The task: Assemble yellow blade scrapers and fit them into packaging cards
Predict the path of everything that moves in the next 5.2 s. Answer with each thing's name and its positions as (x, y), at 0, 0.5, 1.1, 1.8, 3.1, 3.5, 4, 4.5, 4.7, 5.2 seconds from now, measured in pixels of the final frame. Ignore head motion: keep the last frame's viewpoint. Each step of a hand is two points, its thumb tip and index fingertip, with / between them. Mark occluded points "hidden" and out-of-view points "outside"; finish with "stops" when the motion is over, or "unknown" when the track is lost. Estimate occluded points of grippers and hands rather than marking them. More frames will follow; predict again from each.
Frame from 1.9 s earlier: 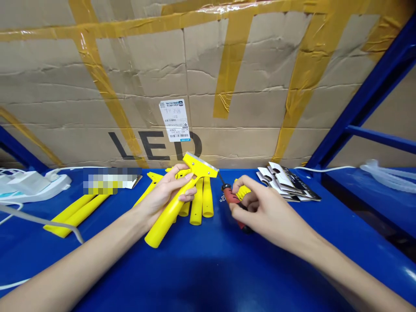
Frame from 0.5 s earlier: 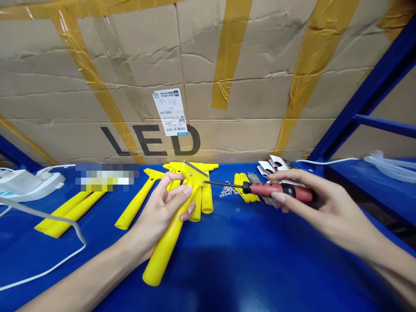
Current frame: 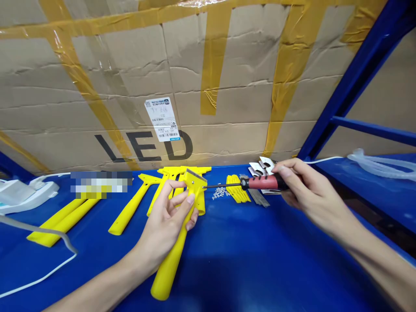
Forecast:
red and black screwdriver: (257, 183) (254, 187) (253, 186) (254, 183) (246, 184) (247, 186) (254, 191) (253, 191) (256, 193) (260, 186)
left hand: (203, 194)/(185, 191) (203, 193)/(185, 189) (199, 192)/(181, 189) (196, 192)/(182, 190) (192, 193)/(180, 191) (196, 194)/(181, 192) (200, 195)/(185, 194) (200, 196)/(184, 194) (201, 198)/(185, 196) (197, 196)/(184, 194)
right hand: (279, 169)/(274, 175) (274, 176)/(271, 172) (273, 172)/(277, 179) (273, 174)/(273, 177) (264, 184)/(258, 177) (265, 180)/(262, 180) (271, 174)/(263, 184) (259, 186)/(260, 189) (256, 198)/(258, 189) (266, 187)/(266, 181)

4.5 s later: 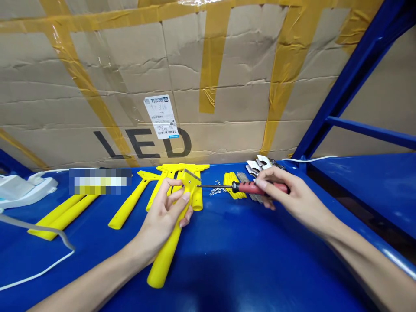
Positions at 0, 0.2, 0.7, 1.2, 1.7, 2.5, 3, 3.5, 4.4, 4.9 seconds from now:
red and black screwdriver: (248, 187) (251, 189) (255, 182) (252, 188) (250, 185) (251, 179) (246, 184) stops
right hand: (255, 182)/(256, 185) (251, 193)/(253, 185) (260, 183)/(261, 178) (255, 189)/(258, 183) (261, 188)/(258, 180) (273, 171)/(268, 172) (268, 171)/(262, 173) (265, 179)/(261, 175) (269, 170)/(266, 175) (265, 182)/(261, 172)

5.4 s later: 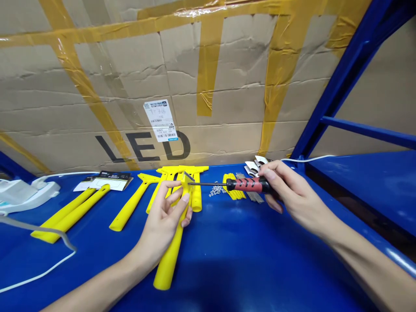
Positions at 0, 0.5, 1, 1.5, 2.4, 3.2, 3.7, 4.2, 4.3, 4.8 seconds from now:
yellow scraper with blade: (176, 229) (176, 229) (173, 228) (173, 230) (164, 220) (171, 217) (217, 208) (227, 210) (216, 209) (192, 171)
red and black screwdriver: (244, 185) (244, 185) (246, 186) (246, 185) (230, 193) (210, 203) (213, 214) stops
black and white packaging card: (263, 161) (263, 161) (263, 161) (263, 161) (263, 161) (263, 161) (275, 164) (277, 163) (279, 156) (246, 171)
left hand: (194, 193)/(182, 189) (194, 193)/(182, 190) (193, 194)/(179, 189) (194, 195)/(181, 191) (183, 183)/(176, 177) (190, 185)/(179, 179) (235, 173)/(223, 165) (227, 175)/(228, 173) (222, 176)/(227, 175) (185, 163)/(187, 162)
right hand: (265, 172)/(262, 178) (262, 172)/(260, 177) (255, 171)/(257, 186) (251, 186)/(254, 181) (229, 200)/(226, 185) (206, 201)/(207, 200) (265, 171)/(265, 160) (278, 171)/(273, 168) (280, 164)/(279, 164) (240, 168)/(248, 179)

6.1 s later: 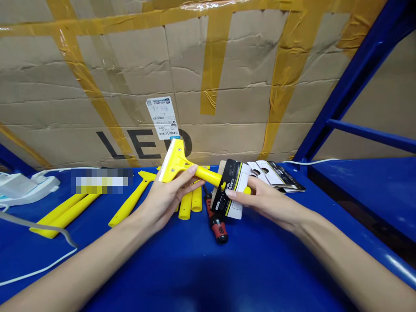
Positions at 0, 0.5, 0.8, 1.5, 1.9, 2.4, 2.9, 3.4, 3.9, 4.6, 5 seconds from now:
yellow scraper with blade: (198, 172) (200, 176) (231, 206) (221, 195) (211, 203) (187, 197) (109, 181) (80, 203) (77, 208) (67, 205) (67, 205)
black and white packaging card: (231, 189) (220, 197) (220, 199) (246, 164) (233, 171) (220, 173) (158, 158) (123, 168) (110, 173) (78, 182) (103, 179)
left hand: (197, 166)/(194, 156) (186, 158)/(187, 152) (204, 170)/(210, 162) (225, 192)/(227, 181) (227, 199)/(224, 183) (202, 194)/(207, 180) (119, 185)/(131, 174) (71, 175)/(81, 182) (79, 178)/(81, 187) (106, 179)/(107, 180) (145, 189)/(147, 193)
right hand: (224, 191)/(218, 181) (225, 205)/(215, 187) (222, 203)/(217, 184) (241, 164)/(240, 162) (237, 166)/(232, 168) (221, 173)/(219, 170) (157, 156)/(154, 156) (119, 164)/(115, 164) (105, 169)/(111, 168) (118, 175)/(116, 178) (159, 173)/(159, 177)

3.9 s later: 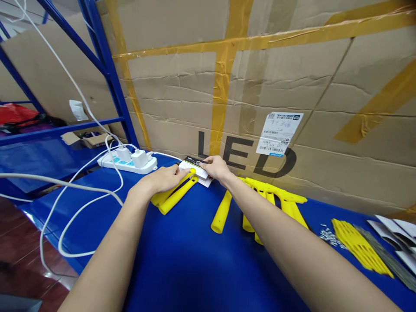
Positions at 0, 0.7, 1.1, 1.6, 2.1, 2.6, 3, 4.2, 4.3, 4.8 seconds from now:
yellow scraper with blade: (179, 192) (173, 186) stops
black and white packaging card: (195, 167) (180, 170) (196, 172) stops
yellow scraper handle: (224, 207) (224, 207) (224, 207) (225, 199) (341, 214) (364, 232) (356, 234) (350, 228) (350, 227) (346, 225)
metal scraper blade: hidden hidden hidden hidden hidden outside (400, 259) outside outside outside
left hand: (191, 169)/(181, 174) (214, 177)/(210, 178) (254, 203)/(248, 206) (233, 195)/(234, 187) (343, 223)/(350, 205) (385, 248)/(370, 226) (380, 251)/(362, 228) (374, 244)/(357, 224) (370, 241)/(356, 222) (368, 240)/(351, 218)
right hand: (198, 163)/(200, 163) (223, 177)/(220, 179) (294, 197)/(288, 201) (291, 203)/(287, 207) (382, 210)/(358, 204) outside outside/(403, 261) outside/(413, 231) outside outside

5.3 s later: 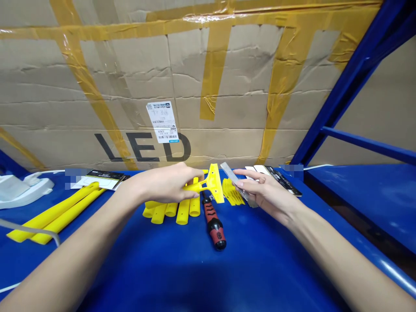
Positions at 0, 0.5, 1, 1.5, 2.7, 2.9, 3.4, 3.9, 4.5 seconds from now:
yellow scraper handle: (196, 186) (202, 194) (202, 195) (201, 194) (197, 189) stops
metal scraper blade: (234, 179) (229, 192) (228, 197) (228, 197) (219, 188) (219, 189) (221, 190) stops
yellow clamp plate: hidden hidden hidden hidden (236, 191) (236, 191) (238, 190) (252, 177) (247, 171)
left hand: (200, 193)/(202, 186) (203, 202)/(204, 194) (202, 203)/(202, 197) (203, 202)/(204, 196) (197, 195)/(201, 186) (198, 196)/(202, 185) (201, 197)/(200, 189) stops
right hand: (234, 183)/(232, 171) (221, 193)/(234, 190) (220, 197)/(223, 180) (221, 194)/(222, 174) (243, 192)/(237, 185) (242, 193)/(234, 183) (244, 193)/(237, 194) (242, 183)/(246, 168) (238, 171)/(243, 175)

